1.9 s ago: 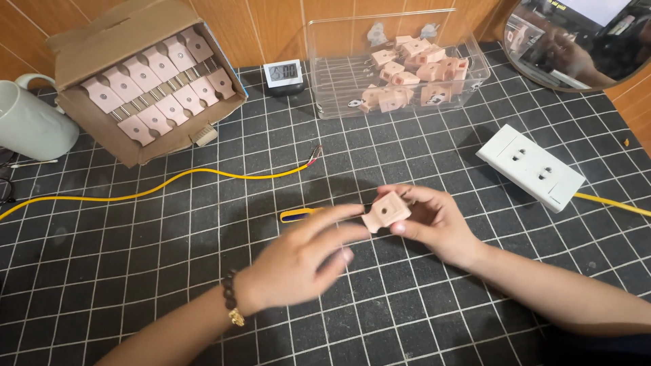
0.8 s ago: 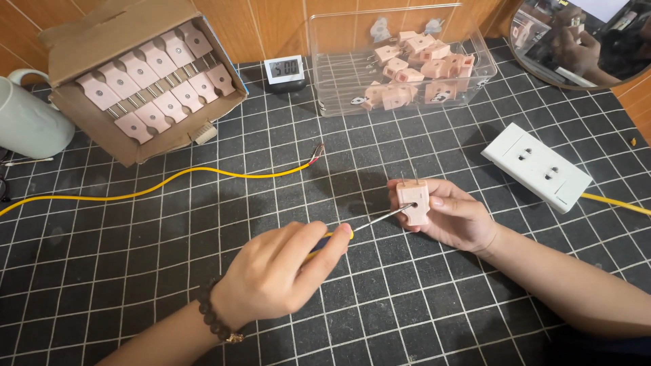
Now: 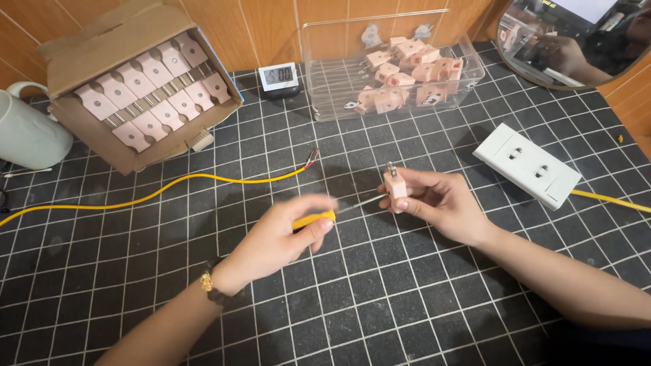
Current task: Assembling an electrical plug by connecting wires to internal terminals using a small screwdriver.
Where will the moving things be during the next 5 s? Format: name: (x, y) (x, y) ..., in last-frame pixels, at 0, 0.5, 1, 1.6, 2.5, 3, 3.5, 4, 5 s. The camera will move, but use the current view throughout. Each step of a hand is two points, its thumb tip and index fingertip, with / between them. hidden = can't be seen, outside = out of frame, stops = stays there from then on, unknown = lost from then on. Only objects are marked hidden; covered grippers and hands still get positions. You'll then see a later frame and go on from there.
pink plug casing half: (396, 189) (401, 194) (398, 193) (392, 200) (391, 201) (390, 202) (389, 204) (392, 199) (397, 198)
left hand: (331, 220)/(340, 204) (311, 207)/(326, 203) (316, 220)/(325, 192) (303, 210)/(316, 200) (322, 220)/(323, 197) (317, 216)/(325, 205) (306, 208)/(317, 210) (320, 220)/(330, 200) (314, 218)/(324, 220)
right hand: (394, 203)/(384, 167) (392, 212)/(391, 170) (392, 206)/(388, 171) (388, 209)/(382, 176) (386, 208)/(379, 181) (386, 210)/(378, 181) (384, 214)/(377, 183) (387, 207)/(381, 180) (389, 200)/(387, 192)

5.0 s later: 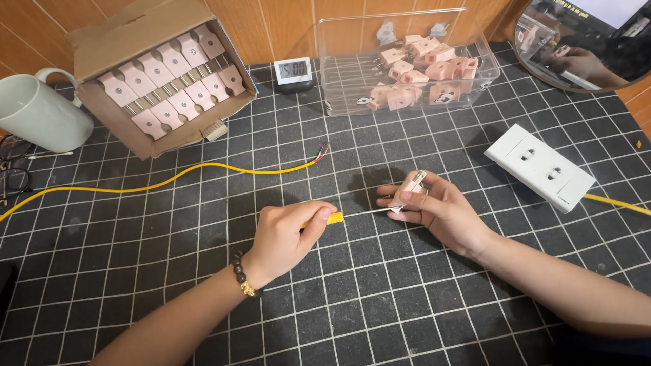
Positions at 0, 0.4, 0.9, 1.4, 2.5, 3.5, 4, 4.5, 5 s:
yellow-handled screwdriver: (339, 217) (334, 209) (338, 214) (339, 214) (352, 220) (347, 222) (346, 220) (340, 213) (335, 206)
pink plug casing half: (408, 192) (404, 198) (435, 182) hidden hidden (480, 134) (441, 151) stops
pink plug casing half: hidden (384, 187) (410, 177) (419, 187) hidden (440, 159) (440, 159) hidden hidden
metal plug prong: hidden (417, 183) (454, 182) (406, 202) hidden (400, 204) stops
metal plug prong: hidden hidden hidden (425, 198) (383, 213) stops
left hand: (326, 207)/(335, 210) (320, 202)/(328, 204) (327, 207)/(333, 210) (328, 207)/(335, 211) (347, 225)/(354, 217) (338, 221)/(345, 219) (339, 219)/(341, 218) (330, 210)/(339, 209) (323, 202)/(332, 203)
right hand: (400, 193)/(398, 186) (401, 197)/(388, 185) (411, 171)/(407, 161) (412, 179)/(404, 165) (405, 196)/(389, 186) (474, 134)/(479, 114) (455, 157)/(454, 154) (422, 180)/(416, 179) (400, 216)/(397, 215)

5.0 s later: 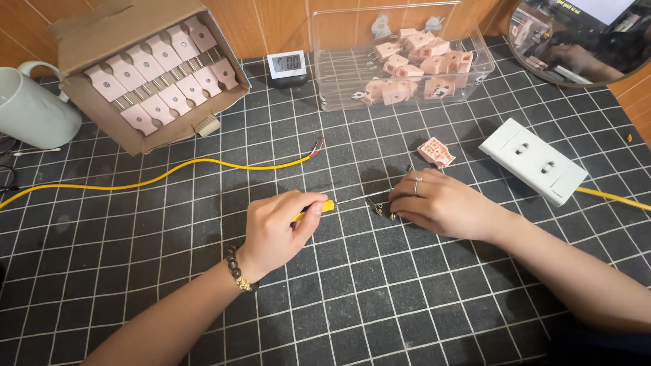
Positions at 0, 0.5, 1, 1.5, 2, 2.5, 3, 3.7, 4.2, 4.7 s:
yellow-handled screwdriver: (331, 204) (330, 206) (334, 206) (335, 210) (337, 214) (336, 217) (337, 210) (339, 214) (338, 209) (334, 213)
metal plug prong: (396, 201) (395, 200) (404, 189) (404, 193) (404, 196) (403, 195) (408, 188) (406, 191) stops
left hand: (318, 201)/(327, 202) (320, 202)/(327, 203) (328, 211)/(332, 198) (329, 215)/(336, 204) (331, 217)/(341, 208) (327, 216)/(334, 209) (334, 218)/(347, 210) (334, 221)/(341, 209) (331, 214)/(340, 206) (321, 204)/(331, 206)
right hand: (396, 214)/(393, 213) (402, 206)/(397, 200) (406, 191)/(399, 188) (406, 194)/(400, 193) (406, 200)/(401, 199) (404, 203)/(403, 201) (408, 193)/(409, 191) (406, 196)/(406, 193) (405, 196)/(405, 193) (403, 193)/(400, 187)

